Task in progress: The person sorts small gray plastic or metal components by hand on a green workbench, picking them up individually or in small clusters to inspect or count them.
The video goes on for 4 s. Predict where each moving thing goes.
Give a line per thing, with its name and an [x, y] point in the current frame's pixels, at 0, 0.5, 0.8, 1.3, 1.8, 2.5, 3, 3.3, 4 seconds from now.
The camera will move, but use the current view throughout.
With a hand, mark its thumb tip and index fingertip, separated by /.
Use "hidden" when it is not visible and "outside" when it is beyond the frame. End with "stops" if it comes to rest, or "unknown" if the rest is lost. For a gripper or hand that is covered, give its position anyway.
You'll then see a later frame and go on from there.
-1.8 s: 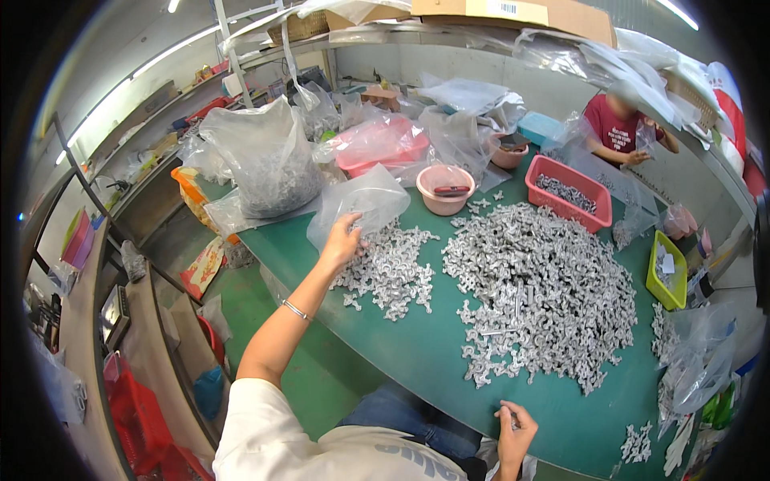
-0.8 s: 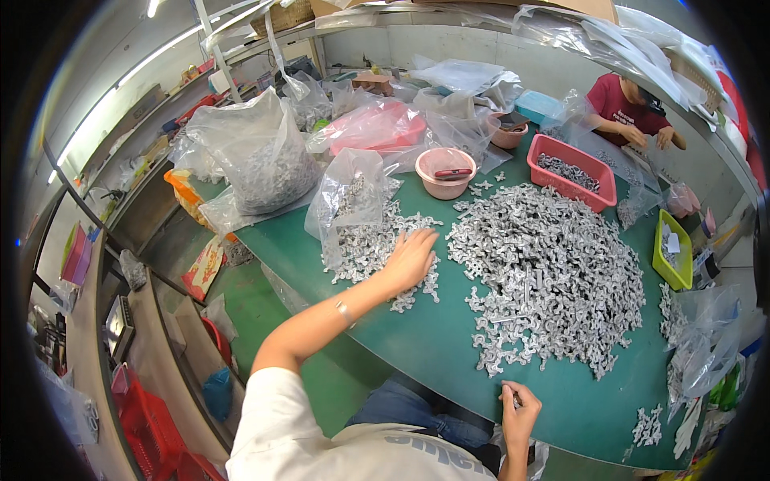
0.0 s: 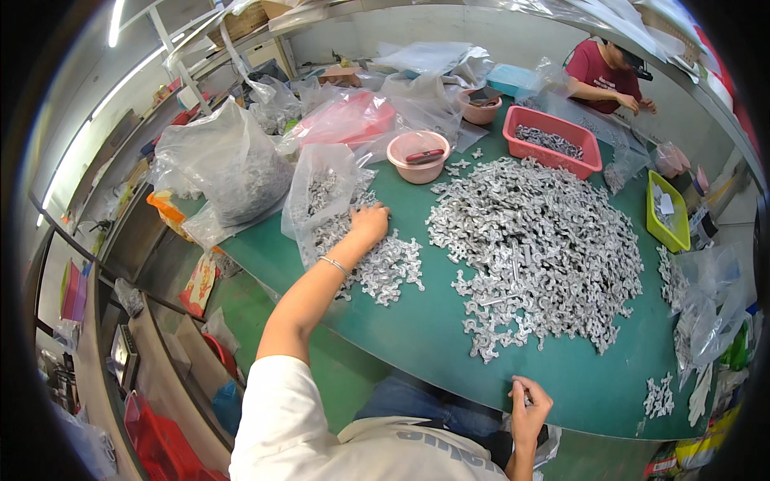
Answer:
small heap of gray metal parts: [373, 250] [362, 242] [355, 242] [355, 239] [361, 254] stops
gray metal part: hidden hidden hidden hidden hidden hidden [578, 339] [577, 348] [525, 375]
left hand: [381, 218]/[386, 214] [419, 255]/[413, 234] [406, 260]/[403, 240] [409, 267]/[410, 238] [508, 328]/[504, 291] [509, 365]/[525, 340] [498, 375]/[513, 351] [494, 378]/[509, 353] [505, 376]/[516, 362]
right hand: [518, 384]/[517, 381] [456, 320]/[465, 306] [487, 327]/[495, 319] [529, 345]/[542, 336] [553, 354]/[564, 339] [579, 336]/[584, 338] [574, 334]/[583, 331] [573, 343]/[583, 341] [546, 376]/[538, 381]

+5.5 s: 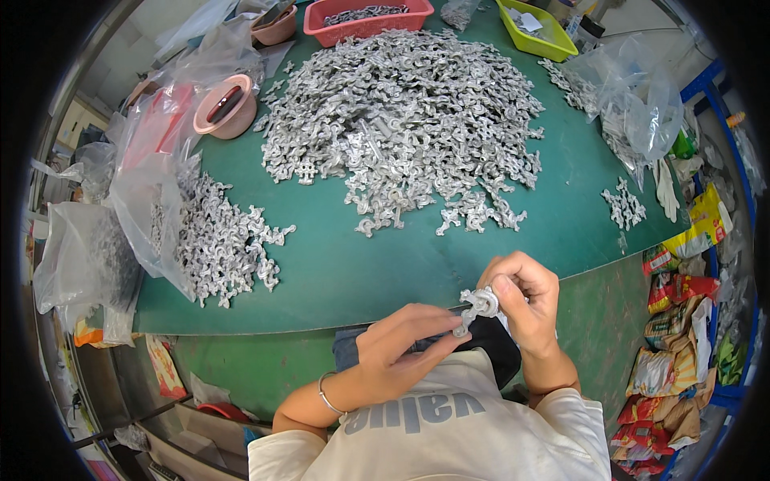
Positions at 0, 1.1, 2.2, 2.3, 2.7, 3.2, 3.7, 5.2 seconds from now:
gray metal part: [479, 304] [474, 301] [471, 309] [471, 309] [472, 327] [512, 333] [522, 339] hidden
left hand: [457, 338]/[456, 317] [449, 324]/[450, 307] [449, 321]/[455, 306] [449, 322]/[457, 308] [463, 345]/[471, 322] [494, 353]/[504, 326] [502, 362]/[513, 337] [454, 313]/[457, 293]
right hand: [490, 280]/[487, 287] [491, 274]/[493, 294] [489, 305]/[493, 301] [490, 308]/[492, 302] [475, 319]/[476, 309] [515, 322]/[516, 310] [523, 335]/[522, 317] [496, 276]/[484, 268]

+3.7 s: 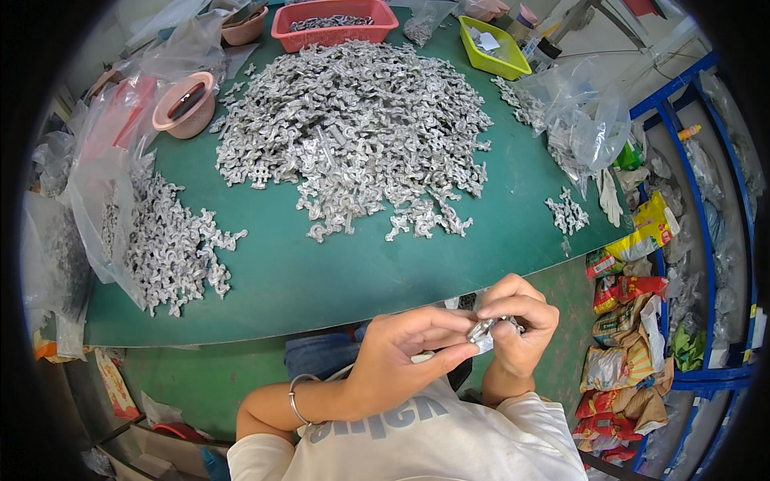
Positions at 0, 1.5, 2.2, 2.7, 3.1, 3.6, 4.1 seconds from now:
gray metal part: hidden [432, 287] [427, 303] [431, 309] [435, 315] [442, 326] [438, 317]
left hand: [464, 353]/[472, 328] [410, 312]/[412, 293] [411, 327]/[412, 305] [417, 336]/[411, 314] [419, 342]/[414, 320] [427, 350]/[421, 327] [411, 331]/[424, 335]
right hand: [482, 325]/[479, 309] [449, 275]/[436, 269] [445, 289]/[438, 282] [447, 295]/[440, 290] [450, 304]/[445, 297] [459, 313]/[453, 307] [457, 296]/[454, 299]

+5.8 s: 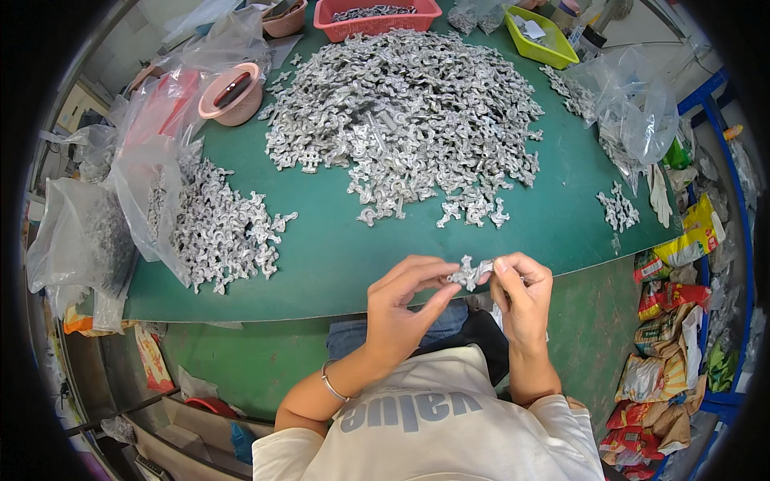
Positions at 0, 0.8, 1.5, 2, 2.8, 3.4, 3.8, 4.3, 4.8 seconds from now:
gray metal part: [469, 274] [462, 287] [336, 285] [283, 282] stops
gray metal part: hidden hidden [499, 216] [480, 260] [473, 291] [477, 295] stops
left hand: [452, 290]/[453, 266] [440, 285]/[447, 290] [252, 259]/[235, 257] [434, 287]/[434, 260] [444, 295]/[450, 296] [445, 303]/[453, 306] [451, 298]/[461, 315] [458, 316]/[467, 316] [455, 311]/[467, 317]
right hand: [500, 261]/[488, 271] [490, 280]/[486, 286] [499, 230]/[511, 217] [496, 261]/[483, 275] [495, 275]/[488, 288] [499, 275]/[492, 289] [500, 276]/[485, 285] [495, 274]/[495, 290] [496, 276]/[495, 290]

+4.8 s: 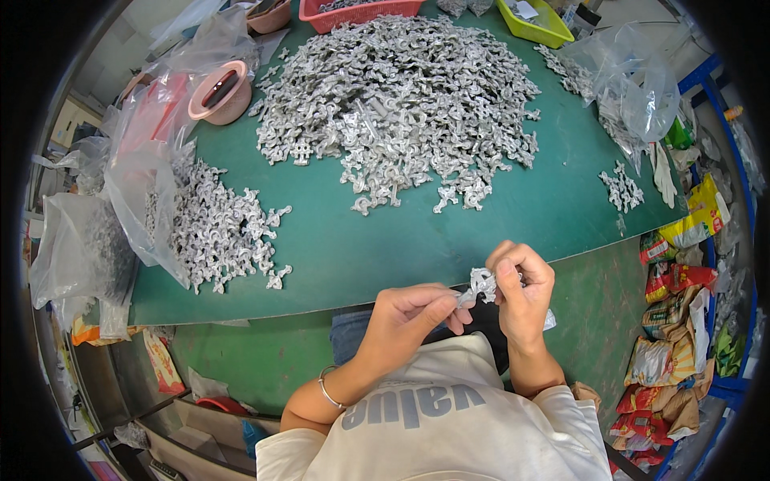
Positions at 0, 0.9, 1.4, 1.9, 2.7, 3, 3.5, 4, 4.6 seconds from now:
gray metal part: [480, 285] [517, 252] hidden hidden hidden hidden hidden hidden hidden
gray metal part: hidden hidden hidden [469, 212] [454, 249] [449, 267] [449, 272] [276, 242] [279, 237]
gray metal part: hidden hidden hidden hidden hidden hidden hidden [488, 191] [449, 260]
left hand: [453, 300]/[466, 305] [457, 299]/[472, 294] [451, 296]/[465, 289] [445, 292]/[456, 283] [431, 265]/[423, 227] [431, 271]/[436, 252] [435, 279]/[436, 259] [277, 252]/[270, 234] [427, 277]/[427, 246]
right hand: [495, 262]/[495, 276] [528, 230]/[512, 232] [493, 193]/[501, 186] [487, 223]/[490, 212] [474, 258]/[467, 253] [476, 266]/[470, 257] [472, 275]/[468, 263] [491, 201]/[495, 190] [472, 250]/[465, 262]

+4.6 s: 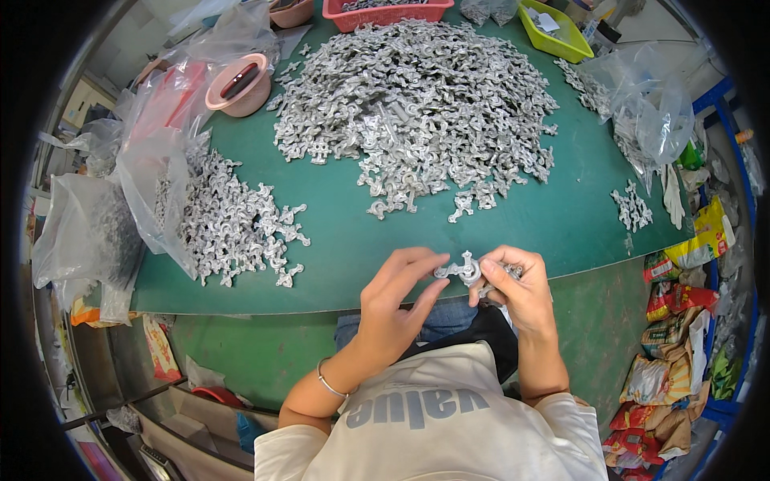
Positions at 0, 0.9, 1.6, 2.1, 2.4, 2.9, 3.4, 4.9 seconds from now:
gray metal part: [463, 271] [468, 287] [478, 307] [479, 306] [478, 310] [482, 309] [460, 288] [490, 315]
left hand: [441, 285]/[444, 256] [447, 305]/[445, 284] [471, 347]/[466, 329] [471, 344]/[464, 328] [473, 352]/[463, 334] [468, 353]/[466, 327] [452, 294]/[452, 269] [474, 293]/[494, 288]
right hand: [486, 261]/[478, 273] [490, 269]/[476, 281] [486, 279]/[475, 294] [486, 277]/[474, 293] [485, 278]/[471, 297] [493, 286]/[480, 300] [478, 286]/[482, 272] [471, 352]/[503, 334]

